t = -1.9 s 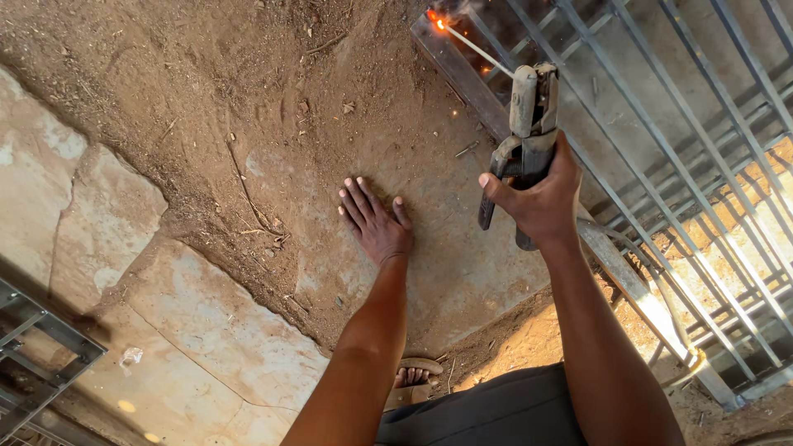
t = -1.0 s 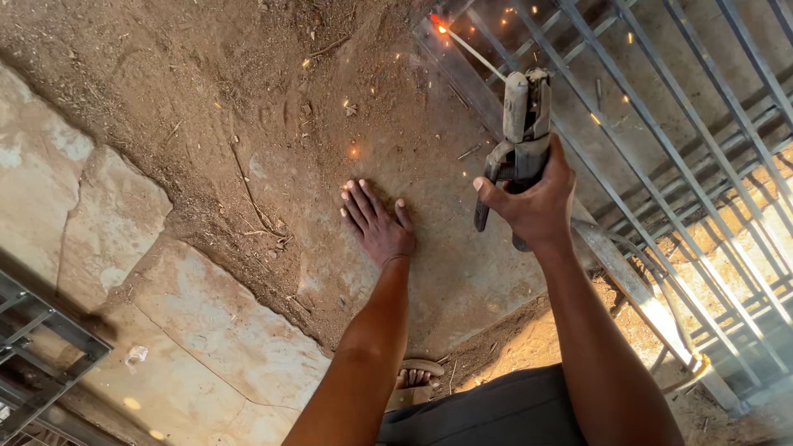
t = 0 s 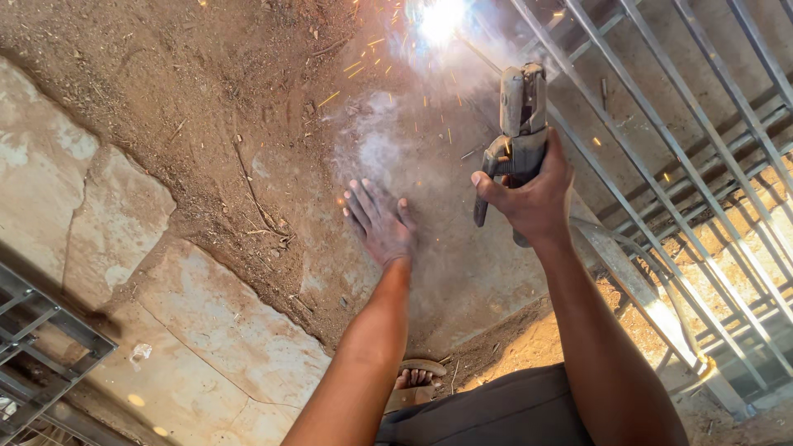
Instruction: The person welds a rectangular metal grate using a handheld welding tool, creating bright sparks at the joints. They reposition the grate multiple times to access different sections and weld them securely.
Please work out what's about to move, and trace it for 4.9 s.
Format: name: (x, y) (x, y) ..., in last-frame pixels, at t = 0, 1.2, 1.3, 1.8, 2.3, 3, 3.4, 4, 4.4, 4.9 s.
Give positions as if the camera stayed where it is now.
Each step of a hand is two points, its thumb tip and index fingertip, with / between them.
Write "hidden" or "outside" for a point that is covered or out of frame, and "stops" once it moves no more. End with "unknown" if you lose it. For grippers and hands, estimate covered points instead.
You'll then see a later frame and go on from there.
welding electrode holder with rod: (522, 135) (532, 136) (542, 132) (715, 199) outside outside outside outside outside outside
left hand: (401, 198)/(363, 179) (398, 197)/(361, 178) (399, 198)/(362, 178) (394, 192)/(355, 172) (401, 192)/(381, 176) outside outside outside outside outside
right hand: (477, 174)/(512, 144) (480, 171)/(524, 134) (488, 171)/(531, 129) (637, 236)/(707, 189) outside outside outside outside outside outside

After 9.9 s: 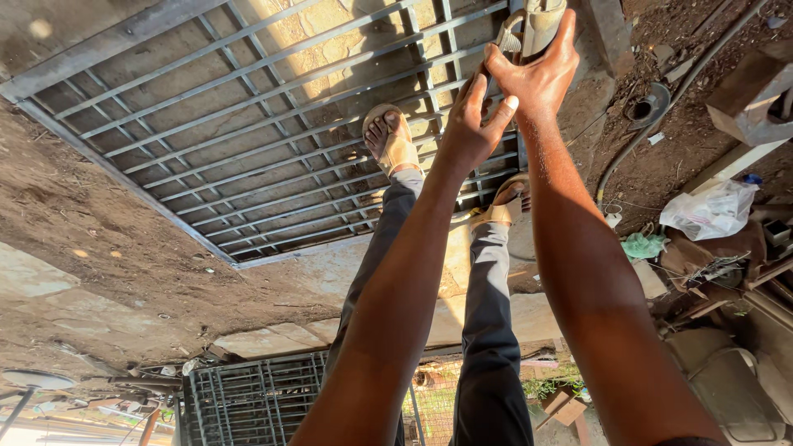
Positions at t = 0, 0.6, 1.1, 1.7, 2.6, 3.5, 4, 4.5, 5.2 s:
right hand: (493, 41)/(538, 20) (491, 39)/(539, 15) (491, 42)/(537, 19) (492, 42)/(547, 5) (492, 40)/(541, 16) (495, 39)/(545, 4) (496, 39)/(545, 8) (493, 41)/(548, 10) (496, 42)/outside

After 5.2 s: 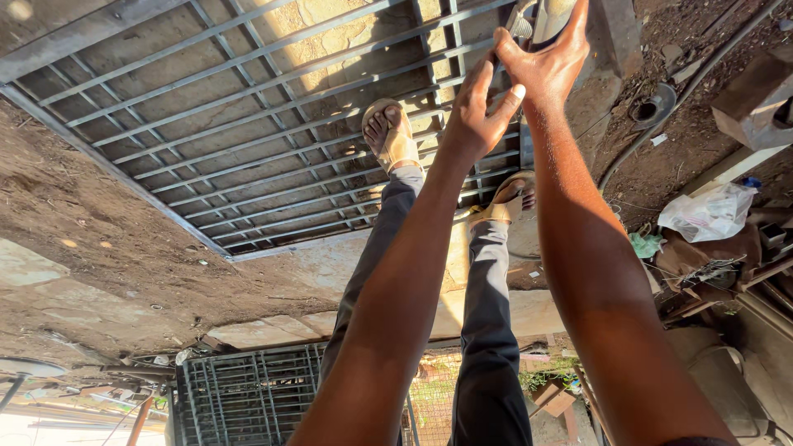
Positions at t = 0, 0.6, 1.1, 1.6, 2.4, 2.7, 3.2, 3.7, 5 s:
left hand: (519, 92)/(489, 53) (521, 89)/(489, 51) (525, 86)/(492, 47) (523, 84)/(490, 48) (522, 81)/(490, 44) (522, 80)/(491, 44) (521, 81)/(487, 43) (521, 79)/(488, 44) (518, 73)/(487, 37)
right hand: (503, 34)/outside (506, 32)/outside (509, 29)/outside (512, 26)/outside (507, 23)/outside (509, 24)/outside (506, 19)/outside stops

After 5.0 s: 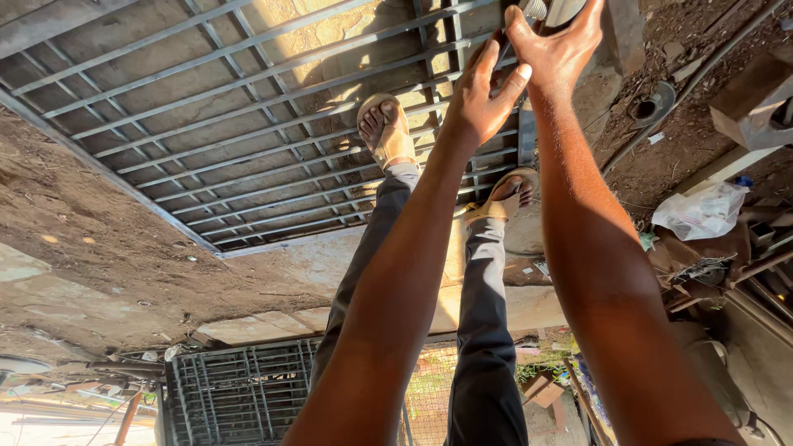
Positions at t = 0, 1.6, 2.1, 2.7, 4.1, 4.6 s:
welding electrode holder with rod: (560, 12) (561, 15) (562, 20) (571, 25) outside (38, 70)
left hand: (526, 72)/(495, 35) (530, 72)/(499, 35) (529, 75)/(498, 39) (530, 83)/(504, 46) (68, 204)/(43, 185) (137, 108)/(117, 95)

